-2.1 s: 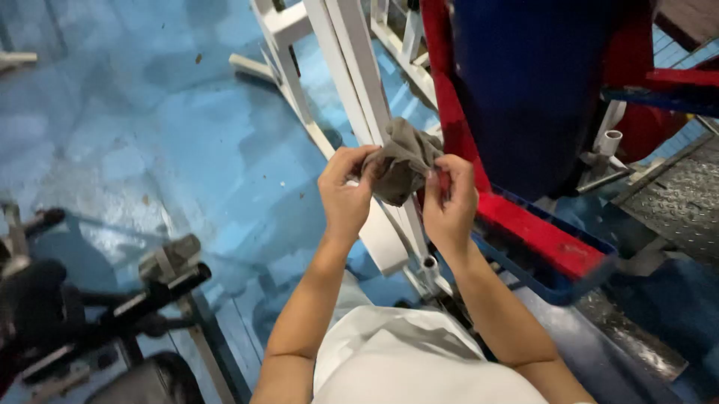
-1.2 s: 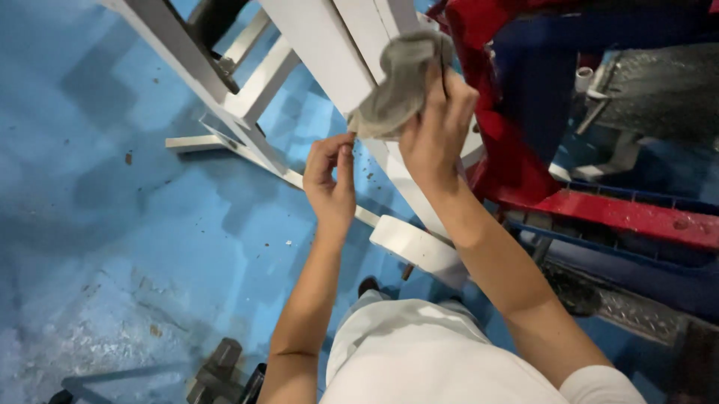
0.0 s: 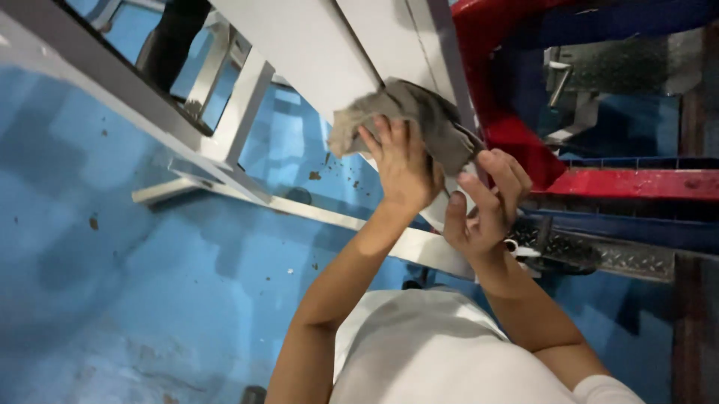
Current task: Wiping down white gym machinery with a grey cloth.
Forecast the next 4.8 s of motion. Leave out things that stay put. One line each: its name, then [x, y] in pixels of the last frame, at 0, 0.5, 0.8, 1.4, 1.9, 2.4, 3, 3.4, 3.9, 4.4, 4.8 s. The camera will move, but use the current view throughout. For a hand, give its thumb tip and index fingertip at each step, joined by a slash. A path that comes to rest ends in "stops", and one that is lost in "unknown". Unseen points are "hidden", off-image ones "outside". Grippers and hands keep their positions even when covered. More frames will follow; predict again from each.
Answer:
grey cloth: [407, 123] [370, 116] [371, 148] [343, 153] [327, 150] [285, 134] [269, 89] [293, 117] [266, 90] [264, 91] [245, 69]
left hand: [431, 152]/[419, 118] [398, 150]/[380, 139] [384, 179]/[392, 154] [375, 179]/[375, 150] [358, 186]/[354, 157] [290, 157]/[303, 143] [312, 130]/[269, 90] [331, 147]/[314, 110] [325, 124]/[314, 99] [306, 122]/[284, 75] [295, 106]/[278, 55]
right hand: [450, 196]/[456, 172] [389, 187]/[401, 156] [350, 196]/[367, 159] [323, 200]/[334, 164] [311, 193]/[322, 160] [301, 189]/[317, 155] [289, 162]/[290, 141] [302, 159]/[298, 125] [228, 141]/[249, 82] [236, 145]/[247, 90] [237, 166]/[240, 123]

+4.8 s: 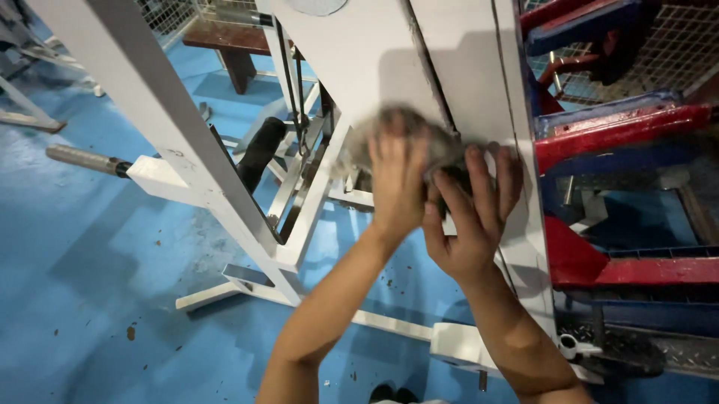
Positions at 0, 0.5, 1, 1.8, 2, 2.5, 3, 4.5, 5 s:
grey cloth: [399, 144] [387, 116] [369, 74] [386, 42] [370, 37] [367, 24] outside outside outside
left hand: [430, 168]/[432, 132] [433, 149]/[388, 86] [419, 117]/[382, 35] [425, 74]/outside [400, 72]/[386, 5] [401, 61]/outside [357, 19]/outside outside outside
right hand: [425, 203]/[433, 171] [428, 186]/[442, 147] [415, 159]/[437, 114] [401, 126]/[419, 84] [391, 122]/[400, 88] [372, 88]/[378, 41] [344, 79]/[362, 46] [292, 20]/outside [288, 12]/outside

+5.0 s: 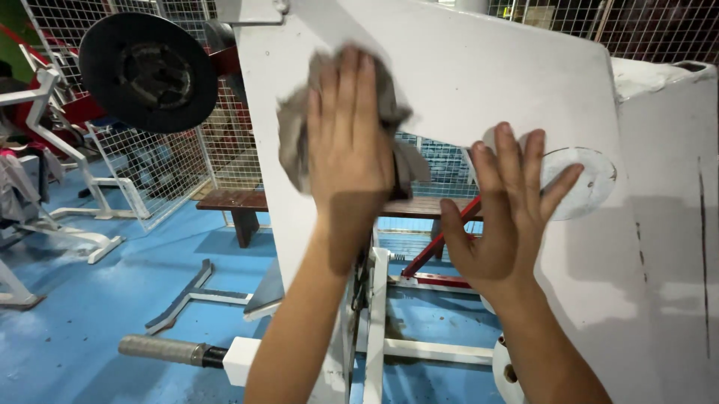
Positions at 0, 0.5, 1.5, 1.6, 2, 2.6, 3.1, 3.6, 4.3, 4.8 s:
grey cloth: [346, 126] [296, 119] [349, 113] [331, 104] [471, 113] [564, 162] [596, 228] [629, 246] [652, 234] [629, 257]
left hand: [372, 124]/[364, 68] [307, 96]/[281, 55] [368, 95]/[363, 43] [345, 88]/[318, 29] [516, 109]/[517, 41] [605, 158]/[650, 101] [632, 254]/[657, 212] [629, 296]/[669, 195] [590, 236]/[589, 187] [584, 243]/[581, 196]
right hand: [445, 191]/[476, 141] [439, 208]/[455, 165] [455, 209]/[473, 192] [455, 211]/[470, 194] [476, 223]/[528, 171] [594, 234]/[657, 182] [634, 268]/[660, 211] [592, 320]/[669, 253] [639, 239]/[696, 219] [575, 272]/[593, 232]

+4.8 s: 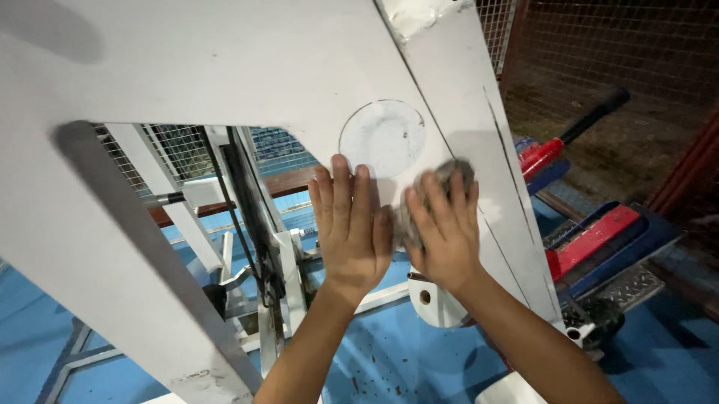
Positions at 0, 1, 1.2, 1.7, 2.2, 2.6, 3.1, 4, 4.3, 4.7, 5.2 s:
grey cloth: [436, 202] [470, 199] [462, 166] [465, 192] [434, 227] [467, 232] [491, 236] [491, 251] [487, 237] [493, 262] [474, 264]
left hand: [385, 209]/[366, 167] [404, 242]/[370, 203] [406, 240]/[376, 205] [415, 244]/[387, 212] [440, 262]/[405, 228] [454, 265]/[425, 231] [471, 285]/[441, 250] [446, 278]/[433, 258] [454, 284]/[448, 268] stops
right hand: [402, 229]/[404, 189] [451, 214]/[458, 171] [437, 186]/[457, 143] [452, 214]/[468, 188] [410, 251]/[406, 229] [444, 257]/[457, 226] [469, 245]/[498, 225] [476, 254]/[504, 240] [468, 245]/[499, 229] [495, 259]/[513, 253] [483, 254]/[501, 263]

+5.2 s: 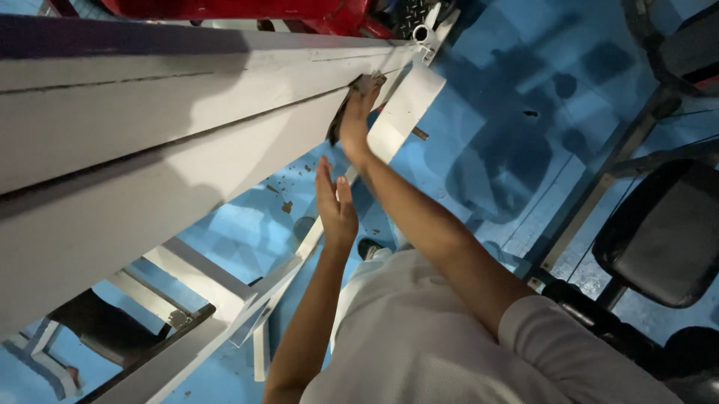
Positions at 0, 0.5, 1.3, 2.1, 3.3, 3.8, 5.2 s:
grey cloth: [352, 105] [347, 128] [349, 105] [341, 139] [368, 157] [374, 164] [363, 164]
left hand: [343, 180]/[323, 159] [343, 178]/[324, 160] [333, 187]/[323, 171] [334, 185]/[327, 173] [354, 198]/[343, 176] [368, 209]/[350, 179] [374, 209]/[338, 181]
right hand: [355, 89]/[382, 80] [347, 120]/[371, 100] [345, 111]/[360, 81] [330, 169]/[345, 123] [366, 170]/[360, 144] [375, 188]/[367, 157] [363, 177]/[366, 151]

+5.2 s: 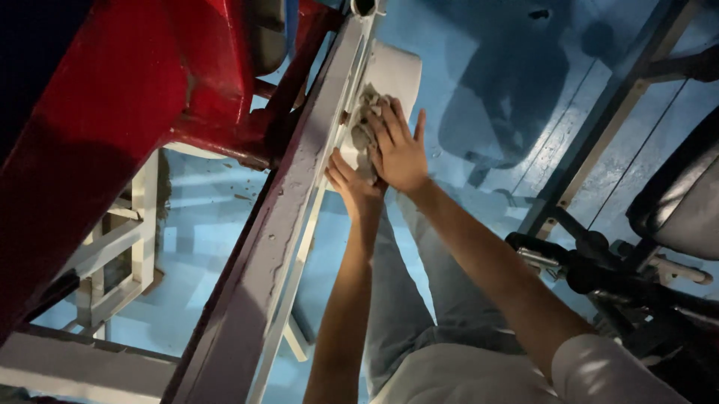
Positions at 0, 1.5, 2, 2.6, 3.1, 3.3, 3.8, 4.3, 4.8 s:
grey cloth: [366, 126] [394, 93] [395, 89] [379, 109] [397, 87] [394, 100] [419, 81] [419, 70] [446, 51]
left hand: [382, 171]/[336, 148] [396, 170]/[375, 149] [379, 185]/[357, 171] [387, 149]/[370, 130] [403, 162]/[364, 138] [394, 174]/[359, 155] [365, 211]/[341, 194] [439, 86]/[417, 50] [453, 105]/[413, 62]
right hand: [368, 141]/[367, 110] [394, 96]/[395, 68] [392, 96]/[401, 77] [385, 134]/[381, 105] [405, 86]/[413, 40] [380, 102]/[386, 68] [421, 80]/[425, 50] [412, 95]/[409, 63] [455, 44]/[454, 22]

